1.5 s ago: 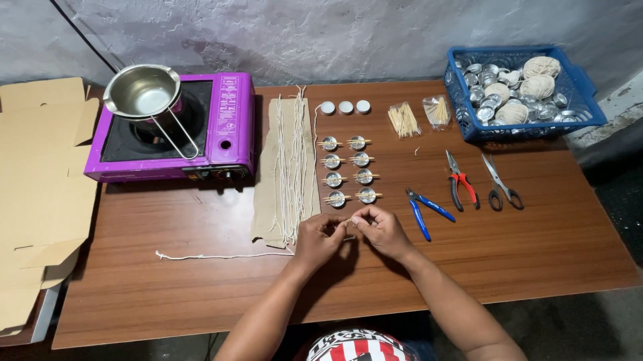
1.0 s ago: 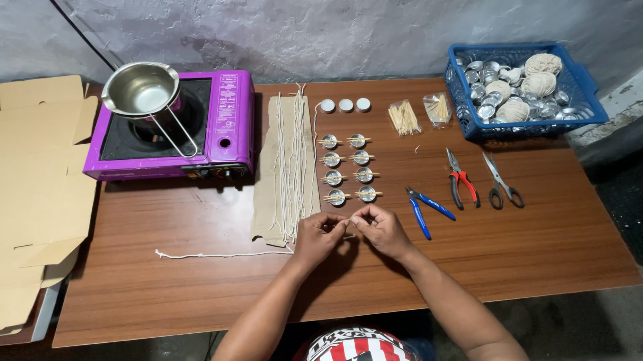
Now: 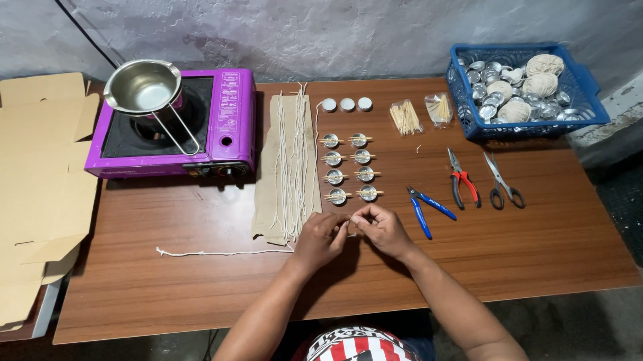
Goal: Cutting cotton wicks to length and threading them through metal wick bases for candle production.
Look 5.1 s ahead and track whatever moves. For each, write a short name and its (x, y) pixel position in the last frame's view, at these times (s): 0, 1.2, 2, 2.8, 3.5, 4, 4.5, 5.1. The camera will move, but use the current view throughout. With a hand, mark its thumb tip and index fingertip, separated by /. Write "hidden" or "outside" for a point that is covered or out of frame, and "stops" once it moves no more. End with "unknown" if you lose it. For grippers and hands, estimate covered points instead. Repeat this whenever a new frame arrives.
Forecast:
red and black needle-nose pliers: (459, 175) (459, 175) (434, 177) (371, 231) (370, 236) (372, 228) stops
wooden toothpick: hidden (344, 212) (343, 207) (347, 223) (347, 234) (349, 215) (348, 214) (343, 210)
left hand: (347, 224)/(349, 219) (338, 218)/(345, 217) (341, 214)/(344, 211) (345, 228)/(345, 231) (343, 236)/(343, 238) (342, 222)/(345, 219) (339, 218)/(343, 215) (343, 218)/(346, 213)
right hand: (355, 220)/(353, 219) (421, 179)/(424, 174) (432, 188)/(435, 201) (375, 250)/(382, 239) (372, 253)/(381, 242) (372, 245)/(378, 236) stops

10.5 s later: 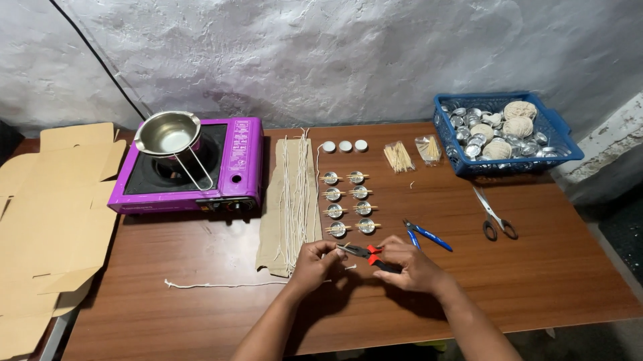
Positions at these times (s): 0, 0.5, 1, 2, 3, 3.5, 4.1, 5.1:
red and black needle-nose pliers: (372, 256) (374, 266) (374, 267) (370, 265) (371, 269) (370, 267) (371, 269) (371, 257)
wooden toothpick: (346, 246) (350, 268) (349, 265) (349, 269) (350, 267) (350, 270) (350, 268) (348, 246)
left hand: (344, 254)/(346, 252) (347, 277)/(348, 275) (346, 275)/(347, 274) (346, 275)/(347, 275) (346, 277)/(348, 274) (346, 277)/(348, 276) (346, 278)/(348, 277) (345, 252)/(347, 250)
right hand: (373, 275)/(384, 271) (379, 287)/(390, 277) (380, 286)/(393, 279) (376, 290)/(386, 276) (377, 289)/(387, 280) (376, 294)/(384, 279) (377, 288)/(396, 281) (373, 283)/(382, 274)

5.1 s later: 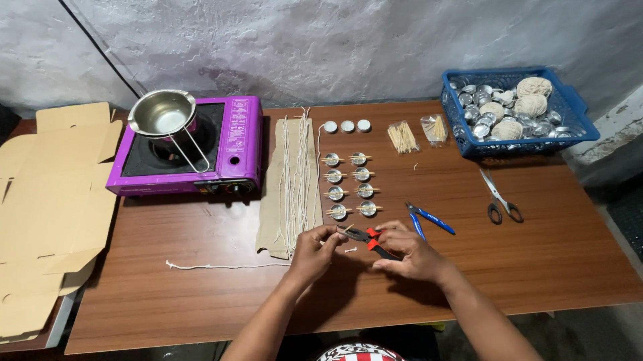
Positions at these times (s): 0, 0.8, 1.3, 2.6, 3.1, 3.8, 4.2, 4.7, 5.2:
red and black needle-nose pliers: (372, 240) (374, 242) (372, 241) (371, 244) (374, 251) (371, 258) stops
wooden toothpick: (348, 229) (350, 228) (349, 229) (350, 234) (351, 246) (348, 257) stops
left hand: (345, 234)/(347, 233) (346, 235)/(348, 235) (343, 236)/(347, 236) (346, 241)/(348, 239) (347, 253)/(347, 251) (343, 262)/(343, 262) stops
right hand: (372, 266)/(382, 257) (375, 264)/(386, 261) (371, 269)/(383, 261) (375, 264)/(387, 264) (377, 275)/(390, 268) (376, 287)/(389, 273) (376, 284)/(388, 272) (376, 281)/(390, 274) (375, 281)/(384, 273)

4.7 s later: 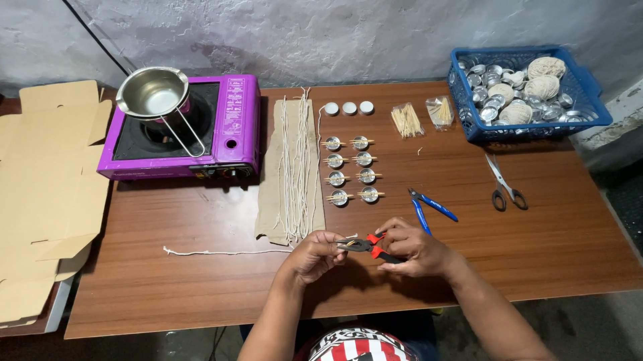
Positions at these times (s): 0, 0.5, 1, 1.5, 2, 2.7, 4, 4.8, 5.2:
wooden toothpick: (350, 244) (348, 245) (348, 246) (348, 245) (348, 243) (347, 244) (349, 242) (347, 242) (347, 223)
left hand: (344, 248)/(345, 248) (344, 250)/(344, 250) (344, 249)/(345, 250) (344, 251)/(345, 249) (343, 249)/(345, 247) (343, 248)/(344, 247) (344, 248)/(348, 246) (343, 248)/(344, 247) (342, 229)/(345, 228)

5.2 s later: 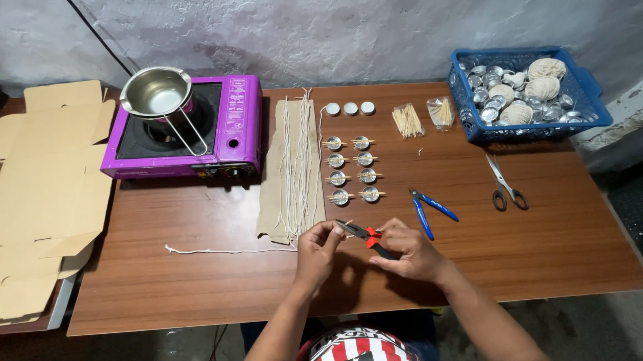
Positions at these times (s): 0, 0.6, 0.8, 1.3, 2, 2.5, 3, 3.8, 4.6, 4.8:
red and black needle-nose pliers: (371, 238) (376, 226) (412, 189) (459, 176) stops
wooden toothpick: (348, 223) (340, 216) (340, 216) (328, 209) (351, 225) (354, 222) (363, 216) (361, 220) (356, 223) (356, 224)
short white cotton wick: (351, 237) (351, 237) (351, 237) (351, 237) (351, 237) (351, 237) (349, 234) (346, 231) (345, 223) (345, 223)
small metal wick base: (338, 235) (335, 220) (333, 221) hidden hidden hidden hidden hidden (345, 223) (346, 223)
left hand: (342, 228)/(345, 228) (336, 220)/(338, 219) (334, 222)/(336, 220) (319, 216)/(325, 209) (343, 229)/(343, 215) (343, 233)/(344, 222) (346, 240)/(345, 239) (342, 239)/(346, 232) (345, 228)/(345, 218) (347, 229)/(347, 219)
right hand: (371, 262)/(386, 259) (378, 247)/(392, 250) (414, 205)/(426, 216) (454, 191)/(461, 196) (358, 228)/(354, 223) (365, 225)/(363, 220) (369, 226)/(368, 221) (370, 228)/(369, 224) (365, 227)/(363, 223) (365, 228)/(364, 223)

